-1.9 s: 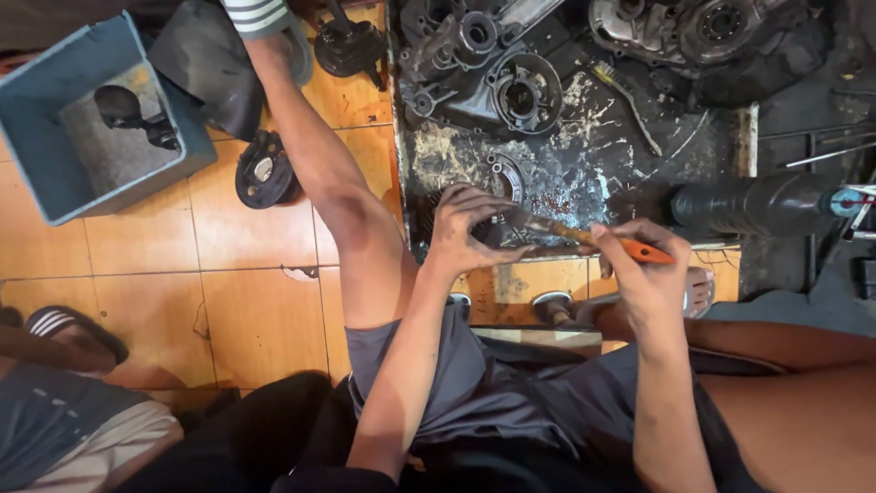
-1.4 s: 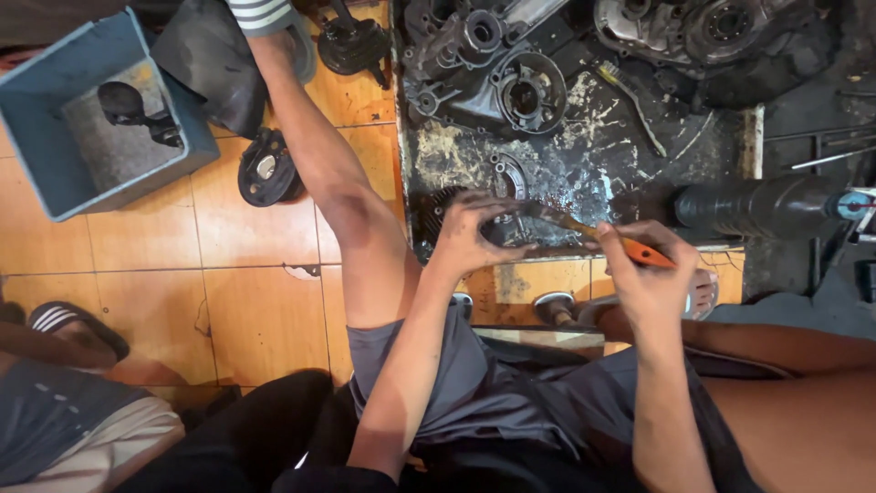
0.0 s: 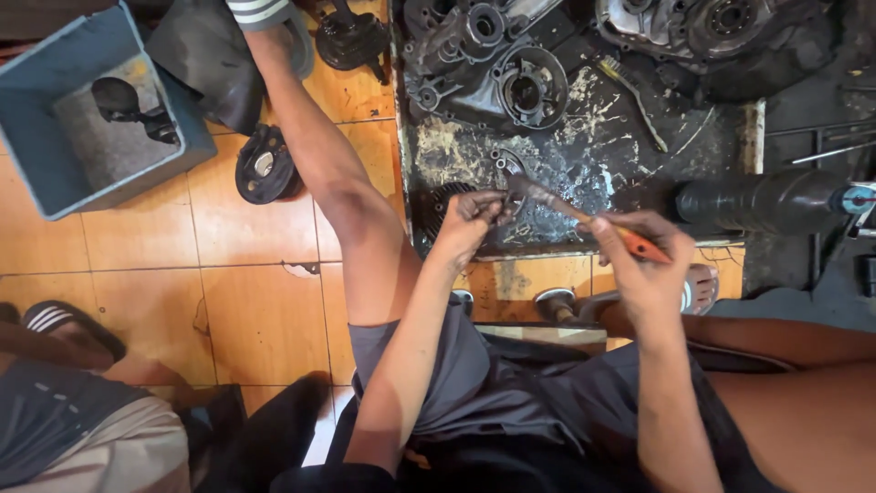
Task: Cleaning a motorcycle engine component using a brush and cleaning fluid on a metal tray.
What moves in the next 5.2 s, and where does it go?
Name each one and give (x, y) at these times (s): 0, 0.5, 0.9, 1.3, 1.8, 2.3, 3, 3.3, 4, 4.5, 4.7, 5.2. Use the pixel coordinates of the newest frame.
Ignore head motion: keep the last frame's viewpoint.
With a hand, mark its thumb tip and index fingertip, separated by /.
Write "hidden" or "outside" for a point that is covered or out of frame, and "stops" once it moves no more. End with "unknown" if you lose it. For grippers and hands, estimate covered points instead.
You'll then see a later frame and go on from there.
orange-handled brush: (586, 219) (571, 225) (578, 225) (609, 224) (565, 241) (563, 243) (554, 259) (601, 225) (574, 241) (579, 245) (608, 227) (607, 226)
small greasy metal engine part: (498, 207) (493, 207) (494, 211) (492, 208) (492, 199) (486, 197) (486, 200) (488, 199) (481, 197) (482, 198) (486, 197) (489, 198)
left hand: (501, 205)/(509, 196) (499, 203)/(506, 198) (504, 205)/(508, 208) (499, 201)/(500, 193) (494, 200)/(496, 184) (489, 197)/(494, 184) (486, 198)/(496, 187) (489, 198)/(500, 190) stops
right hand: (594, 220)/(604, 216) (574, 223)/(581, 218) (574, 227)/(583, 222) (608, 222)/(616, 224) (556, 248)/(564, 245) (557, 255)/(564, 252) (550, 271)/(561, 264) (592, 234)/(602, 225) (584, 242)/(587, 236) (589, 248)/(590, 242) (619, 234)/(620, 228) (607, 224)/(610, 225)

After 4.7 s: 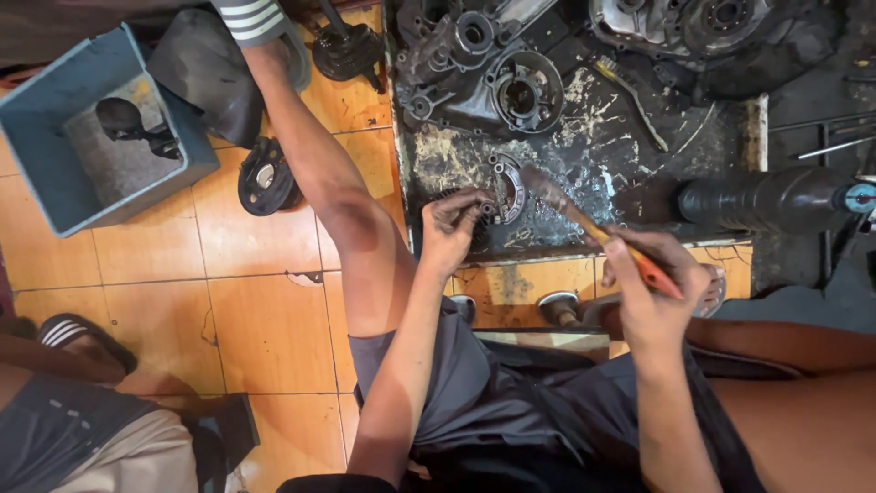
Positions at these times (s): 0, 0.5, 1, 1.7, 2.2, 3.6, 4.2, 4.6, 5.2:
orange-handled brush: (600, 234) (594, 233) (578, 239) (579, 241) (587, 242) (565, 235) (521, 239) (503, 269) (503, 269)
left hand: (484, 205)/(492, 203) (484, 204)/(493, 201) (486, 206)/(495, 201) (486, 206)/(495, 202) (487, 206)/(499, 204) (499, 212)/(498, 191) (489, 202)/(483, 181) (484, 200)/(478, 181) (506, 214)/(507, 196)
right hand: (611, 241)/(612, 235) (599, 230)/(603, 232) (583, 234)/(592, 233) (626, 240)/(619, 246) (589, 244)/(601, 240) (582, 228)/(588, 232) (532, 280)/(525, 249) (522, 292)/(529, 244) (733, 198)/(855, 192)

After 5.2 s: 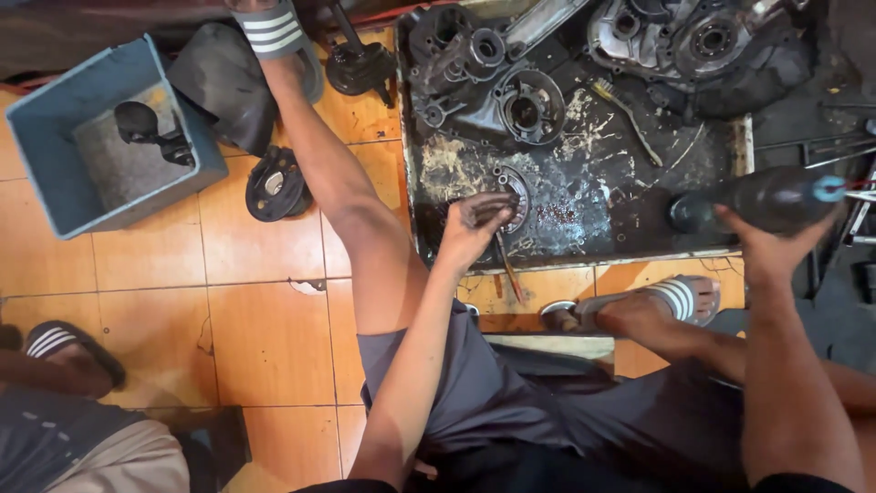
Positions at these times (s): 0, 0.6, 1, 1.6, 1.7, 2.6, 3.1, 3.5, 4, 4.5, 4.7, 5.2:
plastic bottle with blue cap and red nozzle: (760, 204) (657, 268) (702, 282) (723, 289) (720, 288) (716, 279) (703, 267) (712, 262) (702, 220) (733, 181) (736, 188) (730, 188)
small greasy metal engine part: (498, 208) (511, 223) (503, 211) (505, 209) (506, 210) (523, 223) (520, 218) (514, 214) (505, 206) (503, 207) (505, 209) (510, 211)
left hand: (514, 213)/(513, 197) (523, 228)/(527, 218) (509, 214)/(518, 206) (513, 213)/(518, 207) (515, 215)/(521, 207) (535, 229)/(540, 221) (533, 225)/(537, 214) (515, 218)/(522, 200) (504, 208)/(504, 198) (500, 200)/(505, 197) (503, 200)/(506, 198) (506, 190)/(511, 201)
right hand: (724, 204)/(836, 196) (623, 292)/(634, 190) (631, 305)/(623, 223) (629, 313)/(630, 225) (628, 315)/(626, 228) (680, 297)/(644, 228) (695, 290)/(654, 227) (685, 307)/(660, 221) (695, 273)/(700, 181) (812, 168)/(777, 157) (710, 191)/(818, 177) (576, 288)/(593, 273)

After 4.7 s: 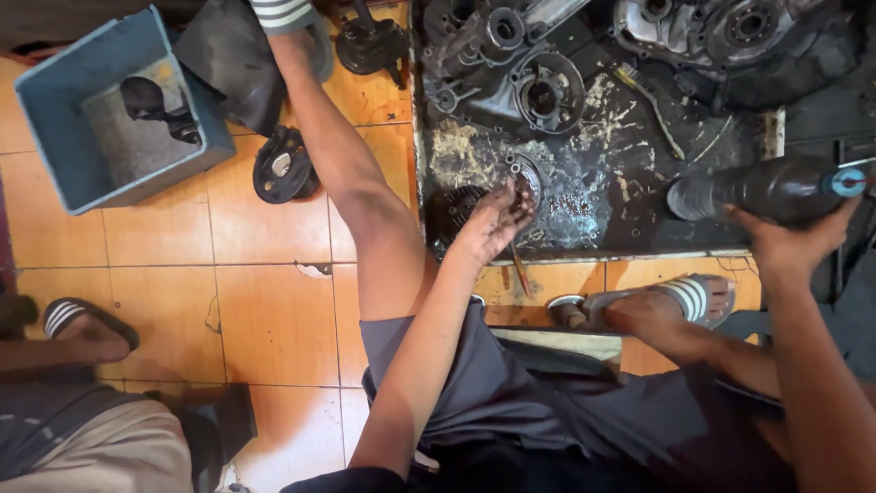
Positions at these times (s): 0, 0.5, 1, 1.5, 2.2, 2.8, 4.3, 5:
orange-handled brush: (517, 262) (517, 262) (522, 254) (564, 200) (596, 154) (595, 148) (572, 170) (591, 173)
left hand: (514, 191)/(518, 189) (518, 182)/(523, 193) (499, 178)/(506, 186) (511, 181)/(516, 188) (516, 185)/(519, 189) (521, 176)/(529, 192) (526, 197)/(526, 161) (525, 212)/(529, 172)
right hand: (734, 190)/(853, 180) (585, 283)/(603, 268) (538, 290)/(545, 280) (586, 190)/(589, 185) (613, 157)/(643, 137) (617, 157)/(651, 135) (581, 188)/(594, 176) (602, 192)/(617, 178)

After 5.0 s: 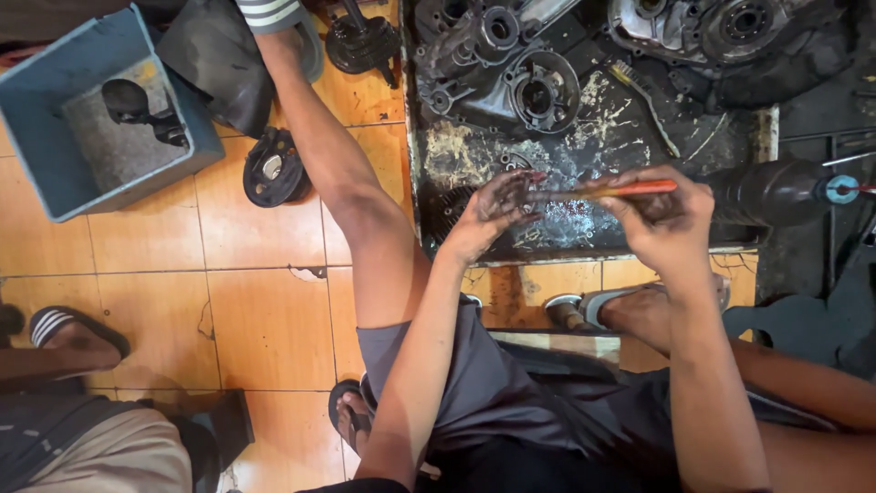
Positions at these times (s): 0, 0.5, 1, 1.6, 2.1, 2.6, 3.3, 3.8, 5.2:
orange-handled brush: (600, 192) (609, 179) (612, 178) (604, 176) (592, 188) (587, 181) (583, 200) (611, 186) (571, 209)
small greasy metal engine part: (515, 197) (516, 193) (514, 190) (516, 194) (511, 194) (509, 191) (501, 190) (495, 195) (510, 202)
left hand: (522, 216)/(527, 176) (520, 211)/(528, 169) (506, 202)/(520, 162) (520, 216)/(518, 166) (511, 222)/(518, 164) (505, 216)/(515, 159) (486, 193)/(510, 168) (526, 211)/(516, 171) (517, 219)/(523, 180)
right hand: (601, 197)/(617, 184) (607, 184)/(628, 171) (609, 183)/(630, 173) (613, 168)/(635, 161) (612, 175)/(624, 169) (615, 177)/(622, 172) (591, 196)/(617, 192) (626, 184)/(648, 165) (573, 208)/(580, 203)

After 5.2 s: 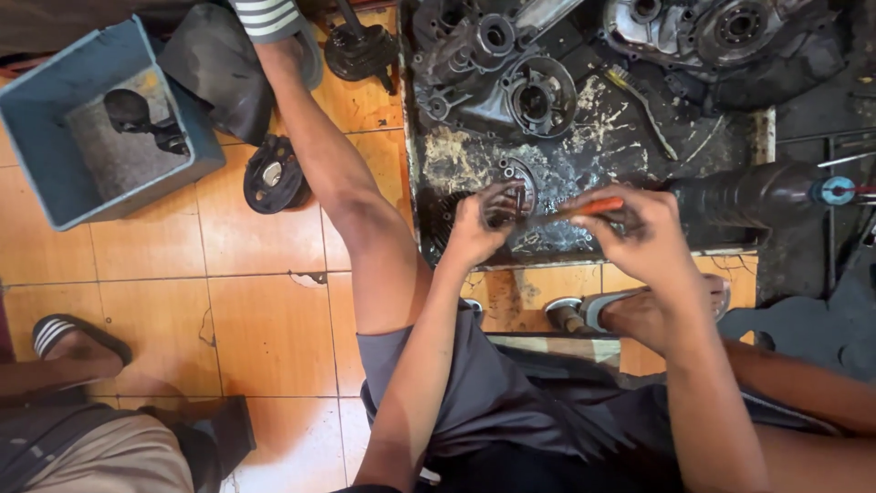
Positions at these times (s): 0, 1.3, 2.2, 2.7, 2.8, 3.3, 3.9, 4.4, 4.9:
orange-handled brush: (568, 214) (569, 206) (578, 196) (594, 186) (599, 187) (600, 187) (592, 187) (593, 185) (596, 193)
left hand: (515, 224)/(521, 185) (522, 226)/(524, 183) (528, 220)/(533, 193) (524, 207)/(520, 195) (519, 209)/(516, 197) (513, 204)/(517, 180) (506, 193)/(510, 181) (523, 213)/(516, 163) (526, 222)/(535, 180)
right hand: (570, 213)/(577, 208) (581, 206)/(590, 194) (577, 202)/(586, 192) (605, 180)/(624, 171) (606, 177)/(626, 170) (605, 177)/(624, 170) (598, 181)/(619, 170) (599, 184)/(620, 174) (598, 194)/(615, 180)

